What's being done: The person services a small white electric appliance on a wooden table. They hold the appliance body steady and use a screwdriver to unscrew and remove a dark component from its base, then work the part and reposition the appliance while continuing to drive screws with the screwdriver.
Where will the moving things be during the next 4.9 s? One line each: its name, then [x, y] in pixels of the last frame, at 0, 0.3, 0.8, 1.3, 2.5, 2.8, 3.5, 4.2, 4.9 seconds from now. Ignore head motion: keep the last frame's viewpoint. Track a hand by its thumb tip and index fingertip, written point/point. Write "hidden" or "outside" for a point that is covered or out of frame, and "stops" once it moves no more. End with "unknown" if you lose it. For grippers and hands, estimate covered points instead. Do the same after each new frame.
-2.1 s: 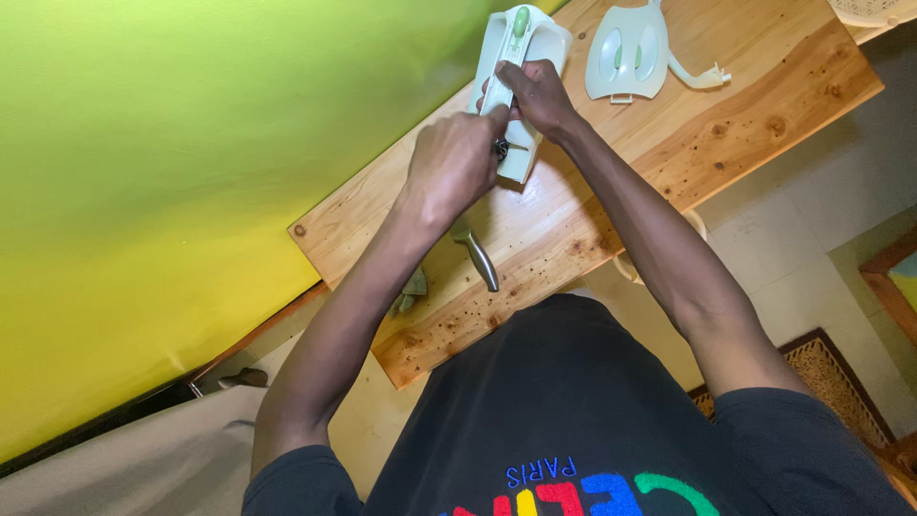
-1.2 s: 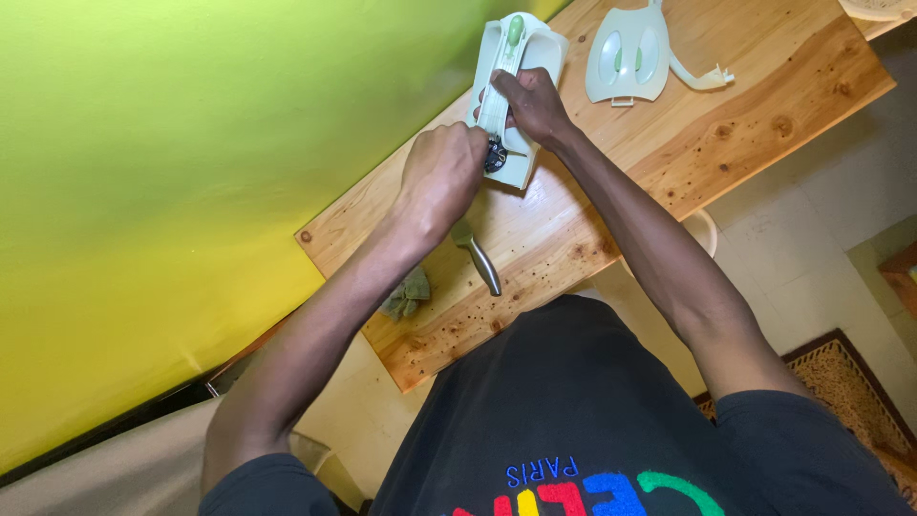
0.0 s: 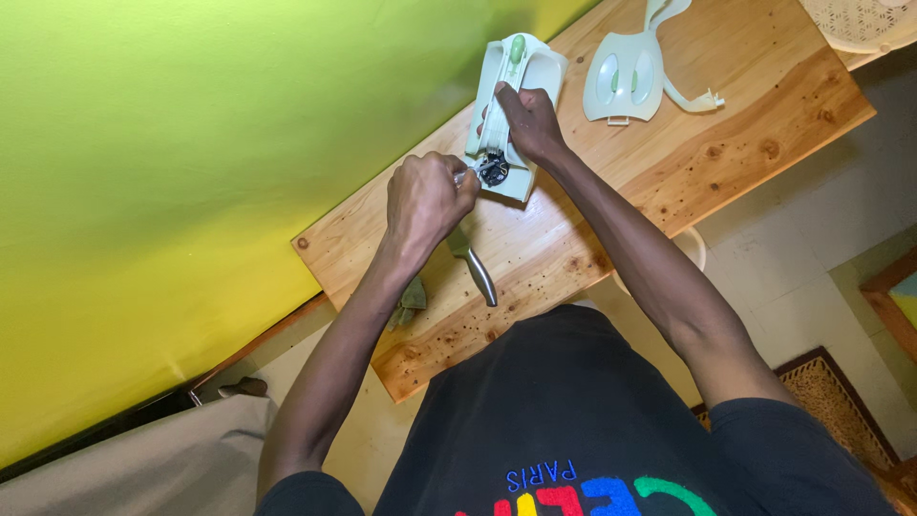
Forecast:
small clear-handled screwdriver: [463, 175] [463, 181] [465, 172] [463, 170] hidden hidden [468, 165] [471, 157] hidden
left hand: [467, 175]/[463, 170] [469, 180]/[464, 176] [457, 171]/[450, 173] [464, 169]/[456, 176] [475, 151]/[464, 173] [467, 163]/[461, 173] [467, 169]/[451, 196] [448, 177]/[441, 186] [471, 145]/[453, 160]
right hand: [498, 84]/[485, 117] [499, 85]/[485, 115] [500, 84]/[486, 114] [497, 84]/[485, 114] [486, 122]/[481, 111] [485, 125]/[481, 116] [485, 126]/[482, 115] [478, 127]/[476, 120] [476, 123]/[472, 117]

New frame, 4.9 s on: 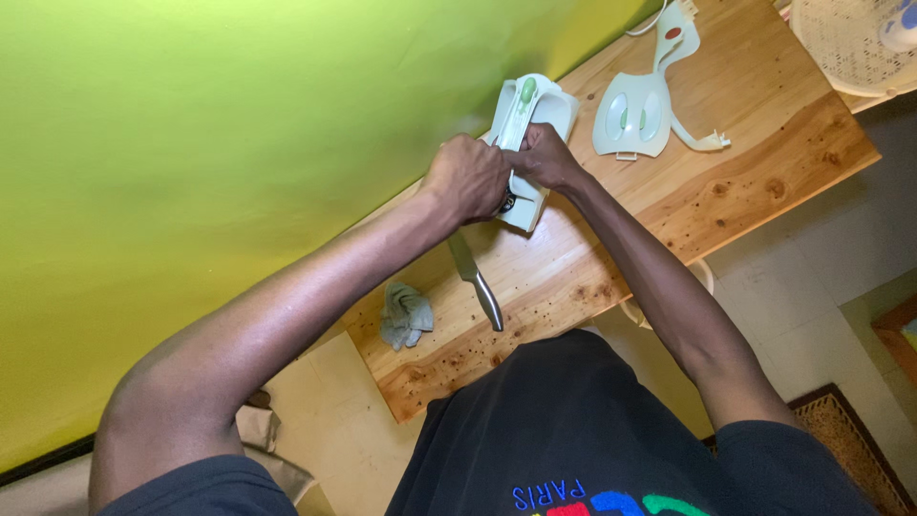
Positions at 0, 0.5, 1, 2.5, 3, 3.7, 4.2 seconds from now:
left hand: [488, 175]/[470, 188] [501, 181]/[490, 177] [490, 172]/[478, 178] [493, 184]/[474, 187] [502, 176]/[498, 171] [495, 178]/[474, 186] [497, 174]/[502, 167]
right hand: [493, 154]/[490, 147] [490, 151]/[488, 144] [494, 147]/[495, 147] [493, 146]/[494, 143] [494, 145]/[490, 138] [490, 141]/[493, 142] [491, 142]/[483, 127]

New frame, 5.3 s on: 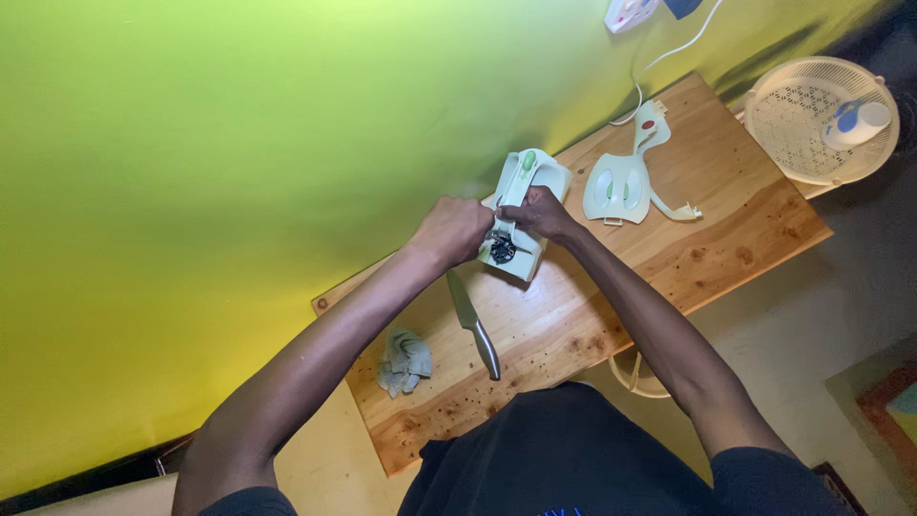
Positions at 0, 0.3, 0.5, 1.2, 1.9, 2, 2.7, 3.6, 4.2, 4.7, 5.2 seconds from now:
left hand: [477, 233]/[474, 233] [492, 231]/[477, 237] [488, 237]/[484, 236] [492, 237]/[482, 238] [497, 237]/[480, 242] [492, 236]/[481, 239] [484, 235]/[482, 234] [498, 232]/[505, 230] [487, 239]/[491, 238] [499, 224]/[516, 201] [483, 231]/[482, 235]

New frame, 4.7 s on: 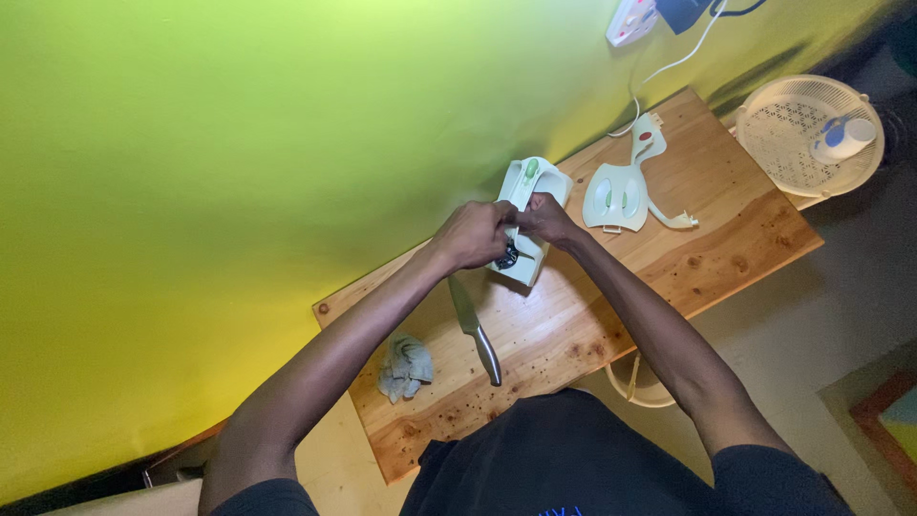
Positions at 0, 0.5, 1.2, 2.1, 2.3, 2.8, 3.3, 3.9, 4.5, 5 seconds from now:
left hand: [499, 232]/[516, 210] [483, 240]/[481, 244] [498, 252]/[503, 235] [501, 254]/[520, 235] [502, 252]/[491, 241] [509, 243]/[509, 241] [502, 249]/[491, 239] [504, 247]/[510, 238] [510, 218]/[491, 242] [512, 245]/[500, 251]

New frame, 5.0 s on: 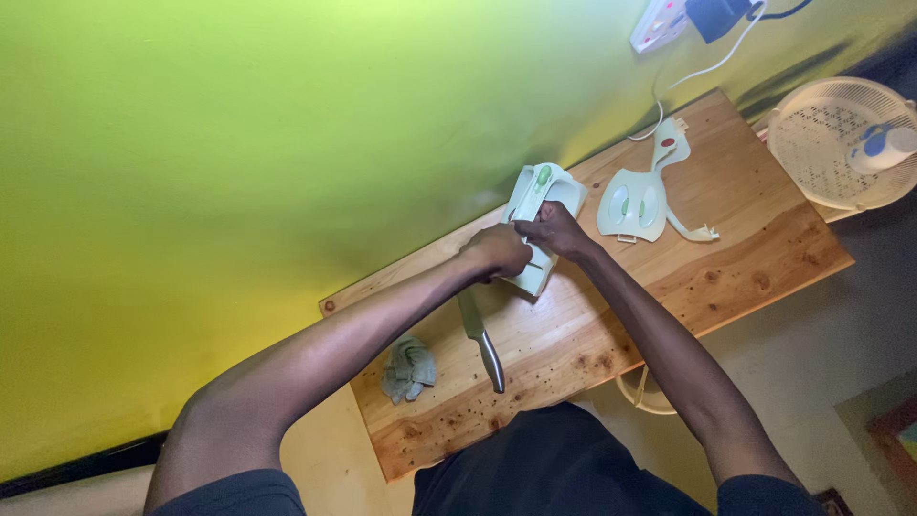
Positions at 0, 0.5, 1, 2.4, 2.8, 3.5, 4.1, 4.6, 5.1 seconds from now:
small clear-handled screwdriver: [489, 254] [489, 257] [489, 259] [490, 292] [497, 289] [495, 282] [509, 252] hidden hidden
left hand: [524, 250]/[512, 254] [490, 276]/[482, 275] [528, 236]/[504, 249] [481, 312]/[485, 288] [487, 303]/[494, 288] [483, 282]/[493, 289] [505, 260]/[495, 277] [489, 274]/[496, 266] [511, 268]/[508, 268]

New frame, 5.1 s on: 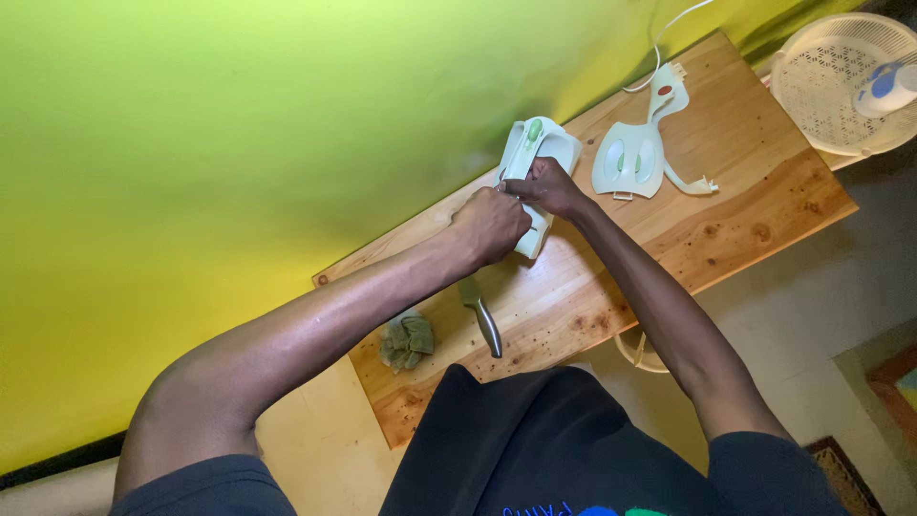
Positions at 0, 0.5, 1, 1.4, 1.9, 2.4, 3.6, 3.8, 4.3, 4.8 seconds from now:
left hand: [502, 232]/[498, 233] [491, 240]/[482, 226] [490, 230]/[477, 227] [488, 236]/[489, 227] [491, 235]/[486, 228] [481, 234]/[477, 231] [481, 233]/[476, 233] [478, 225]/[473, 228] [487, 243]/[490, 229] [484, 254]/[478, 248]

